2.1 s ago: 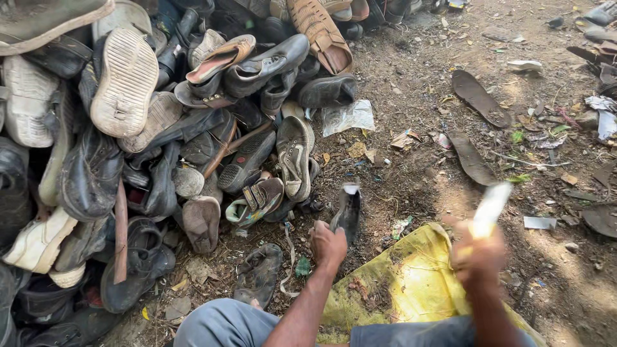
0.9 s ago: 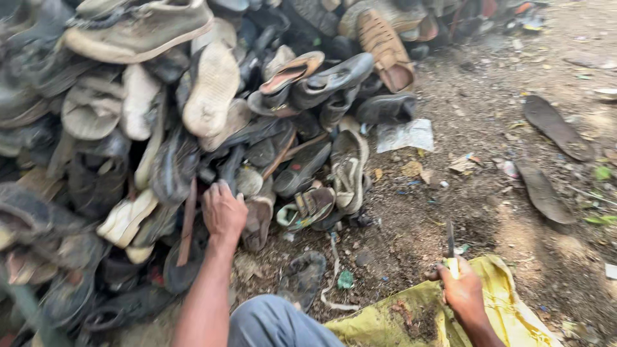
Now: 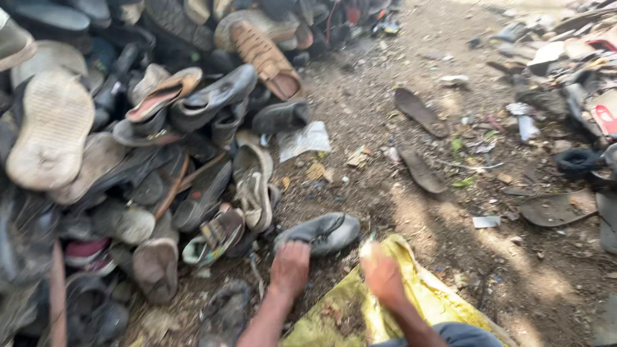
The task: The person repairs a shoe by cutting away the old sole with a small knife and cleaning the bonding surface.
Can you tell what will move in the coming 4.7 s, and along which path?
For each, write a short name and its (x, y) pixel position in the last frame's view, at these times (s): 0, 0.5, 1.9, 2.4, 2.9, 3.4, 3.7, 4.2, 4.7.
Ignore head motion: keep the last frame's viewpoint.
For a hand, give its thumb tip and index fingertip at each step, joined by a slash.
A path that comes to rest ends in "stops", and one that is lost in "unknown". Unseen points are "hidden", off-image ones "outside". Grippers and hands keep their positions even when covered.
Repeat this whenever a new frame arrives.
small knife with yellow handle: (367, 247) (329, 264) (376, 233) (369, 223) (363, 215) (359, 209) (369, 232) (369, 242) (365, 239)
left hand: (306, 257)/(307, 254) (312, 253)/(310, 255) (358, 227)/(350, 209) (351, 220)/(346, 220) (347, 216)/(343, 219) stops
right hand: (363, 254)/(371, 240) (340, 282)/(341, 280) (378, 236)/(378, 233) (373, 230)/(374, 226) (367, 223)/(365, 221) (363, 221)/(363, 217) (374, 245)/(375, 236) (377, 259)/(379, 258) (368, 249)/(368, 249)

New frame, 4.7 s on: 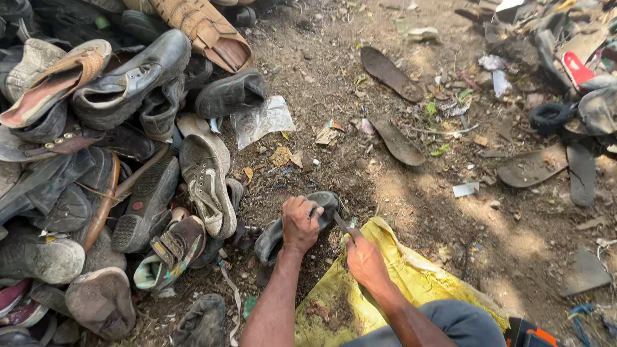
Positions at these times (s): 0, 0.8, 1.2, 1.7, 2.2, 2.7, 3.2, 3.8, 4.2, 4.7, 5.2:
small knife with yellow handle: (344, 227) (317, 257) (332, 260) (328, 238) (340, 240) (342, 257) (341, 280) (333, 277) (339, 280) (351, 257) (351, 266)
dusty black leather shoe: (294, 227) (294, 227) (303, 228) (295, 213) (316, 226) (319, 224) (319, 222) (323, 223) (326, 226) (319, 212) (320, 209)
left hand: (319, 207)/(316, 210) (315, 203)/(310, 206) (333, 243)/(315, 223) (307, 205)/(299, 214) (312, 210)/(310, 219) (314, 206)/(309, 218) (312, 205)/(309, 218) (316, 204)/(314, 218) (337, 266)/(329, 267) (352, 239)/(340, 243) (355, 231)/(347, 234)
right hand: (348, 239)/(348, 237) (321, 270)/(320, 276) (325, 266)/(320, 267) (335, 249)/(334, 251) (346, 246)/(348, 245) (349, 269)/(351, 270) (349, 307)/(350, 298) (336, 290)/(336, 287) (338, 285)/(341, 281) (350, 259)/(352, 258) (349, 273)/(350, 275)

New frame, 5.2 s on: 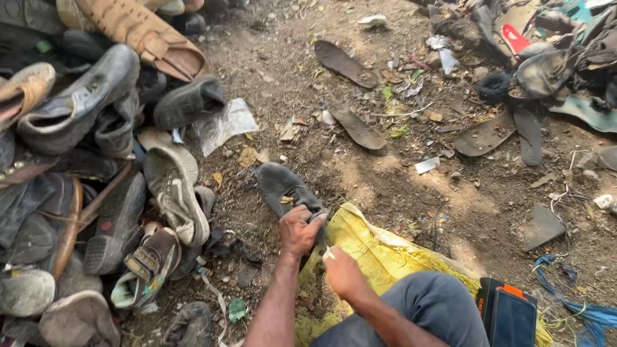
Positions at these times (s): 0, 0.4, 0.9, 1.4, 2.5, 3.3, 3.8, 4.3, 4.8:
small knife with yellow handle: (328, 252) (319, 248) (302, 268) (309, 266) (314, 230) (303, 273) (295, 270) (315, 268) (308, 246)
dusty black leather shoe: (290, 200) (286, 201) (292, 197) (286, 243) (277, 246) (275, 247) (237, 230) (290, 220) (266, 225)
left hand: (325, 217)/(319, 221) (317, 212)/(310, 219) (332, 227)/(317, 220) (314, 226)/(310, 225) (302, 224)/(295, 226) (275, 218)/(277, 214) (208, 222)/(220, 217) (308, 242)/(262, 206) (282, 212)/(246, 220)
right hand: (326, 258)/(328, 260) (317, 259)/(320, 264) (303, 274)/(306, 276) (308, 275)/(305, 266) (316, 234)/(320, 232) (300, 277)/(304, 276) (308, 284)/(306, 281) (323, 275)/(325, 270) (317, 253)/(318, 249)

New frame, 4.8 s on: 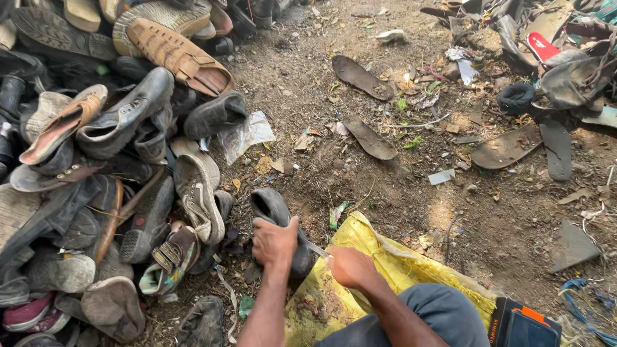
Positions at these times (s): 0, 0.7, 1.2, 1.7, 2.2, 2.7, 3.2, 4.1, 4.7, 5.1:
small knife with yellow handle: (319, 252) (315, 289) (288, 307) (314, 258) (296, 288) (305, 234) (315, 228) (330, 220) (316, 223) (320, 217)
dusty black leather shoe: (281, 229) (280, 233) (281, 235) (252, 248) (278, 233) (271, 268) (496, 63) hidden hidden hidden
brown rubber sole with grid heel: hidden hidden hidden hidden hidden (277, 212) (284, 231) hidden hidden hidden
left hand: (295, 217)/(263, 224) (292, 217)/(253, 218) (286, 218)/(262, 225) (258, 231)/(234, 240) (272, 227)/(255, 225) (267, 258)/(264, 250) (290, 249)/(276, 253) unknown
right hand: (328, 258)/(330, 255) (316, 302)/(319, 300) (297, 319)/(301, 309) (311, 264)/(313, 255) (313, 300)/(311, 294) (302, 263)/(307, 244) (373, 220)/(373, 212) (326, 234)/(328, 232) (313, 238)/(317, 237) (316, 229)/(320, 222)

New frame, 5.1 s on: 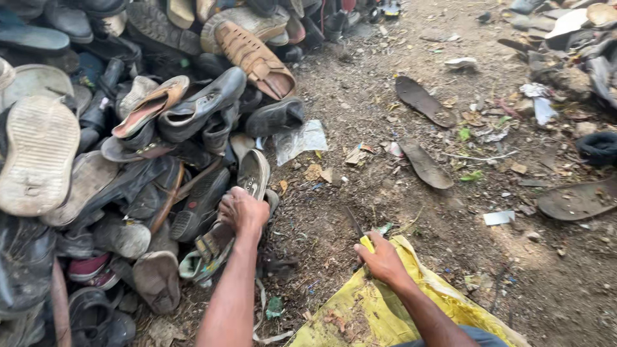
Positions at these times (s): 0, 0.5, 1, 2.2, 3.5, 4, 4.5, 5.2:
small knife with yellow handle: (362, 234) (361, 233) (368, 226) (350, 229) (371, 271) (373, 262) (366, 255) (360, 257)
grey sneaker with white trim: (249, 188) (249, 200) (302, 216) (327, 248) (330, 243) (328, 244) (321, 246) (320, 249)
left hand: (259, 206)/(239, 196) (276, 201)/(236, 203) (313, 240)/(296, 221) (344, 244)/(330, 254) (342, 238)/(329, 252) (343, 239)/(330, 247) (351, 250)/(348, 239) (348, 250)/(349, 234)
right hand: (357, 245)/(361, 240) (358, 247)/(361, 241) (366, 235)/(367, 231) (357, 244)/(361, 244) (377, 283)/(383, 282) (381, 271)/(384, 268) (376, 264)/(378, 264) (373, 269)/(371, 262)

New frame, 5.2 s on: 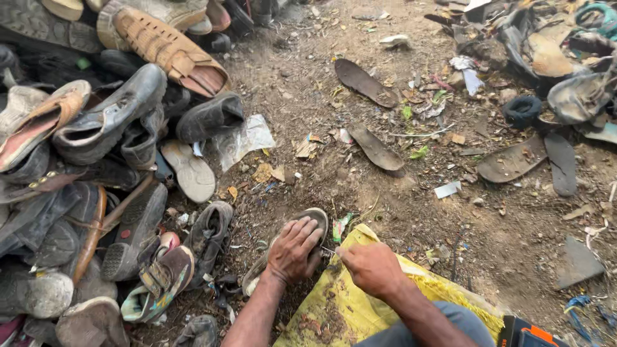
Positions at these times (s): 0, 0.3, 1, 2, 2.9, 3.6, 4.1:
small knife with yellow handle: (331, 251) (334, 248) (343, 248) (329, 248) (328, 258) (331, 260) (311, 250)
left hand: (318, 246)/(316, 229) (312, 246)/(309, 238) (306, 242)/(303, 239) (308, 242)/(306, 244) (308, 234)/(305, 234) (318, 239)/(301, 255) (299, 230)/(293, 244)
right hand: (345, 260)/(342, 254) (355, 265)/(353, 260) (355, 264)/(352, 258) (339, 262)/(340, 258) (338, 272)/(337, 267) (342, 274)/(340, 271) (315, 264)/(315, 262)

